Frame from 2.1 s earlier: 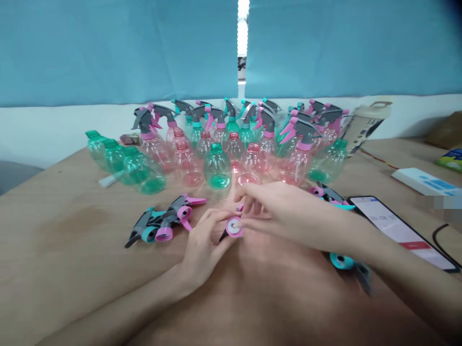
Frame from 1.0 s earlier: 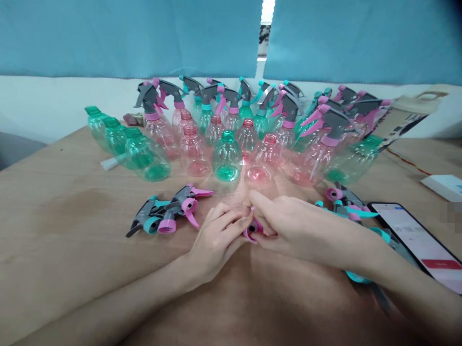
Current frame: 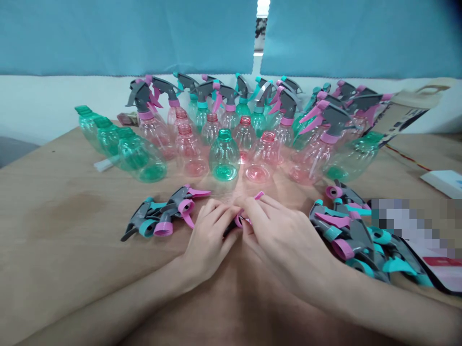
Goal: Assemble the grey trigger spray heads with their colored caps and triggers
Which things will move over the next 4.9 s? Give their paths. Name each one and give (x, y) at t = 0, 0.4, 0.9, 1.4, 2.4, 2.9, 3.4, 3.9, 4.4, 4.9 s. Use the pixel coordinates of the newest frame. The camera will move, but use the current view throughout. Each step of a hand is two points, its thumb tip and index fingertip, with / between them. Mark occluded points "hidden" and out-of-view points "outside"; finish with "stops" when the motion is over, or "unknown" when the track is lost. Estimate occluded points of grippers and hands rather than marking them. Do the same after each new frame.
grey spray head with pink cap and trigger: (239, 220) (237, 219) (228, 207) (231, 211) (233, 216) (235, 222) stops
small white gasket: hidden hidden (260, 220) (260, 220) (253, 219) (241, 220) (240, 220) (243, 226) hidden hidden
left hand: (239, 222)/(244, 219) (243, 226)/(245, 207) (235, 214)/(231, 197) (237, 218)/(235, 202) (239, 222)/(240, 208) (240, 227)/(241, 213) (242, 226)/(242, 213) (246, 231)/(247, 214) (244, 229)/(246, 216) (244, 229)/(244, 220)
right hand: (256, 222)/(245, 225) (268, 192)/(263, 190) (265, 214)/(261, 211) (268, 221)/(261, 222) (258, 217)/(258, 215) (254, 212)/(255, 215) (253, 218)/(238, 204) (254, 220)/(247, 213) (256, 222)/(235, 192) (251, 222)/(231, 200)

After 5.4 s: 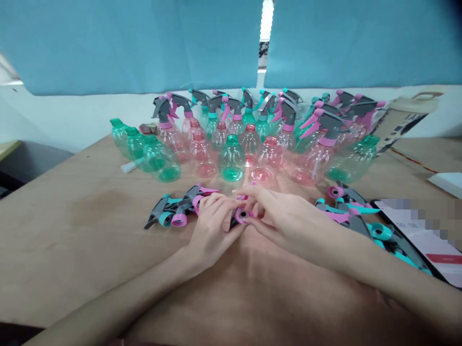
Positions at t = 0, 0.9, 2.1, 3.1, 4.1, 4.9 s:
grey spray head with pink cap and trigger: (240, 214) (190, 209) (192, 195) stops
grey spray head with teal cap and trigger: hidden hidden (289, 216) (259, 217) (258, 213) (271, 231)
left hand: (244, 218)/(244, 208) (202, 210)/(206, 202) (293, 226)/(296, 213) (268, 226)/(265, 219) (263, 218)/(254, 216) (280, 244)/(282, 228)
right hand: (253, 218)/(238, 203) (290, 252)/(275, 226) (321, 197)/(318, 198) (273, 215)/(278, 220) (269, 213)/(259, 214) (284, 232)/(256, 220)

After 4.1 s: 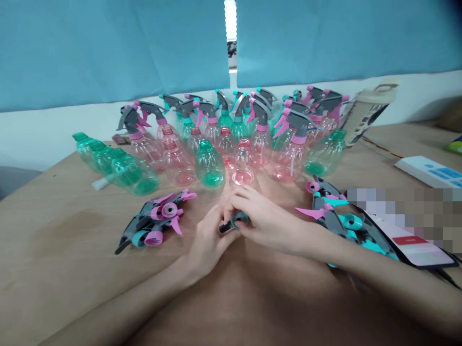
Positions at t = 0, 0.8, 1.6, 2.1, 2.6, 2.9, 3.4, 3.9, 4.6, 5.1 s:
grey spray head with teal cap and trigger: (235, 222) (247, 240) (237, 225) (238, 226) (239, 225) (237, 226) (241, 224) (236, 219) (231, 217) (232, 216)
left hand: (241, 225)/(232, 224) (257, 251)/(259, 234) (250, 235)/(247, 217) (250, 237)/(246, 220) (248, 232)/(245, 220) (247, 235)/(245, 220) (246, 230)/(244, 223) (246, 229)/(240, 211) (241, 224)/(235, 213) (242, 225)/(236, 213)
right hand: (244, 221)/(232, 224) (260, 239)/(230, 230) (244, 231)/(222, 207) (244, 230)/(226, 188) (245, 232)/(224, 194) (243, 232)/(228, 189) (242, 228)/(224, 199) (250, 204)/(244, 208) (247, 223)/(239, 232) (239, 219)/(234, 215)

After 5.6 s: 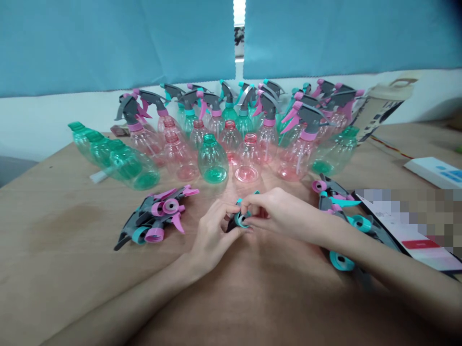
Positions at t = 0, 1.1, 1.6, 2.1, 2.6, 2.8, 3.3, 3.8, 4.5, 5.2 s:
grey spray head with teal cap and trigger: (238, 220) (238, 213) (239, 214) (239, 217) (243, 224) (241, 224) (244, 226) (242, 224) (247, 227) (242, 216)
left hand: (246, 226)/(243, 219) (246, 223)/(239, 210) (249, 226)/(240, 211) (250, 227)/(242, 212) (251, 230)/(251, 220) (248, 228)/(246, 223) (256, 236)/(250, 222) (248, 227)/(245, 221) (254, 236)/(254, 232) (248, 224)/(248, 211)
right hand: (247, 223)/(248, 221) (246, 224)/(239, 225) (250, 212)/(243, 214) (249, 216)/(245, 216) (259, 224)/(255, 223) (255, 227)/(255, 226) (260, 223)/(263, 226) (250, 222)/(250, 227) (258, 222)/(260, 231) (249, 219)/(249, 220)

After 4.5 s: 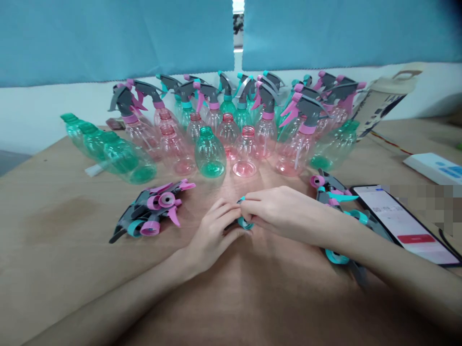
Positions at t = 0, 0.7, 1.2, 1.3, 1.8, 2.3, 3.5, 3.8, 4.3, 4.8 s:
grey spray head with teal cap and trigger: (242, 220) (237, 210) (236, 213) (237, 213) (237, 208) (239, 209) (166, 219) (192, 208) (187, 203) (187, 203)
grey spray head with pink cap and trigger: hidden (337, 216) (337, 216) (337, 216) (337, 216) (337, 216) (337, 216) (337, 216) (337, 216) (338, 229)
left hand: (249, 230)/(250, 226) (243, 218)/(244, 205) (243, 218)/(242, 210) (243, 219)/(242, 210) (236, 217)/(241, 212) (245, 220)/(243, 204) (175, 237)/(180, 223) (191, 228)/(206, 217) (223, 238)/(234, 220) (276, 249)/(286, 241)
right hand: (254, 216)/(255, 224) (245, 213)/(244, 214) (252, 219)/(249, 216) (251, 221)/(250, 215) (246, 222)/(253, 218) (252, 212)/(260, 207) (251, 237)/(257, 239) (260, 241)/(265, 245) (336, 230)/(326, 208) (321, 235)/(308, 219)

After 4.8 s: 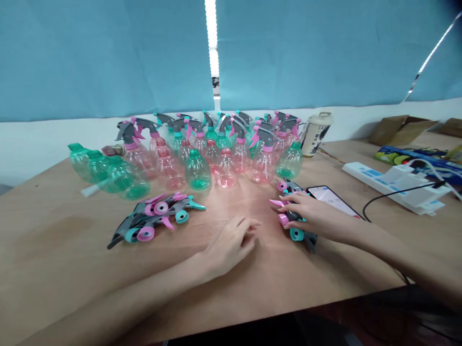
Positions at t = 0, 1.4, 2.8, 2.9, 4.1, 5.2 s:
grey spray head with pink cap and trigger: (289, 212) (195, 235) (179, 225) (182, 224) (188, 219) (181, 215)
left hand: (253, 238)/(260, 230) (208, 242)/(202, 239) (204, 233)/(206, 227) (204, 235)/(207, 227) (204, 235)/(210, 228) (198, 231)/(201, 231)
right hand: (287, 225)/(278, 215) (217, 243)/(213, 232) (202, 228)/(198, 232) (202, 229)/(197, 231) (210, 238)/(185, 217) (203, 230)/(191, 222)

